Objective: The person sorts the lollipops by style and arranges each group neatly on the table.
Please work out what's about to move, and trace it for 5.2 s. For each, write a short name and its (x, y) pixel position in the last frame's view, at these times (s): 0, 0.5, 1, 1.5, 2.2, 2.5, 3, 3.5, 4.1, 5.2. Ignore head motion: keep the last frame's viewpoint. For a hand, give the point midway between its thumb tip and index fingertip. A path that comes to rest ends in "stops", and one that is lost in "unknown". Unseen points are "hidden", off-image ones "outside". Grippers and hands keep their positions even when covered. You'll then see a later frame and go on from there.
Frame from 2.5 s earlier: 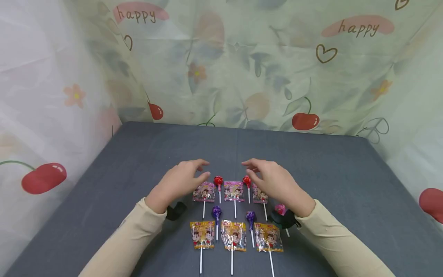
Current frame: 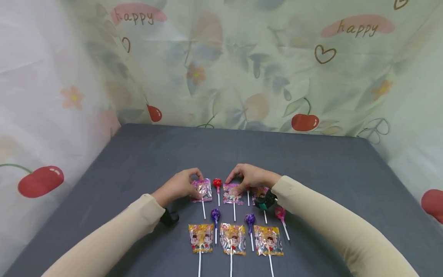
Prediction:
flat lollipop in pink wrapper: (201, 191) (196, 165) (195, 149) (201, 157) (201, 162) stops
flat lollipop in pink wrapper: (233, 195) (233, 195) (233, 195) (233, 195) (233, 195) (233, 195) (233, 195) (233, 195) (233, 195) (234, 183)
left hand: (203, 187) (196, 164) (196, 148) (200, 152) (198, 157) (197, 159) stops

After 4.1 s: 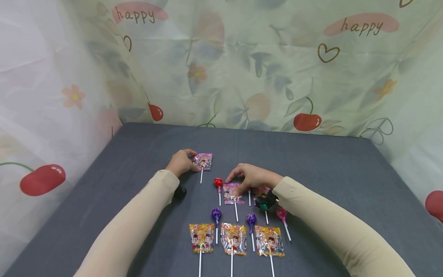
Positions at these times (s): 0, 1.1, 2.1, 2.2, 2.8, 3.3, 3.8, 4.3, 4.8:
flat lollipop in pink wrapper: (234, 195) (235, 183) (228, 146) (227, 149) (222, 161) stops
right hand: (230, 187) (234, 176) (227, 141) (226, 143) (224, 155) (225, 157) stops

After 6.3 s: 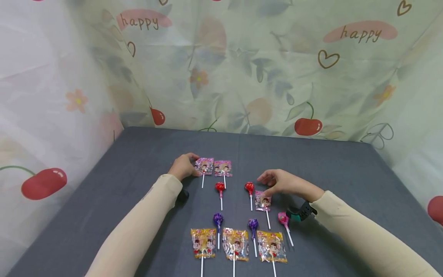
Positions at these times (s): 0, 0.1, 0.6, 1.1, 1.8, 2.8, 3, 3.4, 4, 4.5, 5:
flat lollipop in pink wrapper: (263, 202) (263, 202) (264, 200) (265, 201) (267, 189) (259, 140) (253, 142) (244, 155) (241, 167) stops
right hand: (258, 186) (259, 189) (260, 195) (262, 192) (263, 181) (259, 136) (253, 139) (243, 151) (240, 163) stops

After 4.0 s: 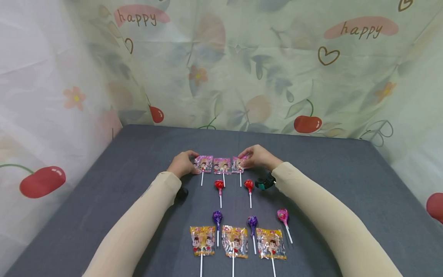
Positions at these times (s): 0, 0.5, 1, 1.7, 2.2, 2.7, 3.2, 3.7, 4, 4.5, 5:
right hand: (239, 161) (238, 162) (238, 162) (239, 162) (239, 162) (239, 161) (239, 161) (244, 149) (248, 147) (253, 179) (260, 213)

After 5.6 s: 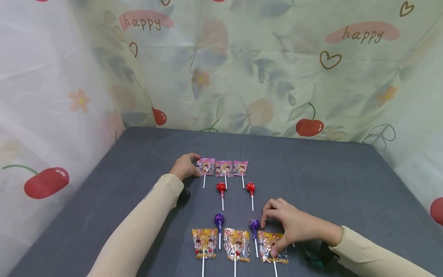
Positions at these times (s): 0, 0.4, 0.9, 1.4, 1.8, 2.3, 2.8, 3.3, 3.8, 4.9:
flat lollipop in yellow wrapper: (273, 247) (273, 245) (273, 241) (274, 235) (274, 228) (271, 225) (270, 215) (273, 172) (266, 156) (259, 169)
right hand: (264, 236) (264, 237) (266, 234) (267, 229) (266, 222) (262, 218) (261, 207) (268, 165) (266, 148) (257, 162)

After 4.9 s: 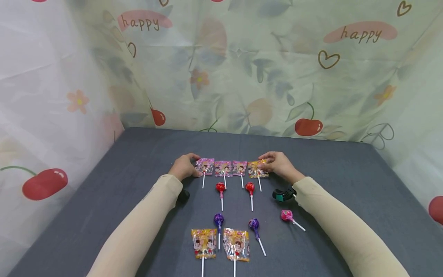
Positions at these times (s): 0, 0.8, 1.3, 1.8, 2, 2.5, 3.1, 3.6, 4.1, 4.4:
right hand: (257, 162) (257, 164) (258, 165) (258, 165) (258, 164) (250, 153) (228, 201) (230, 229) (230, 235) (229, 236)

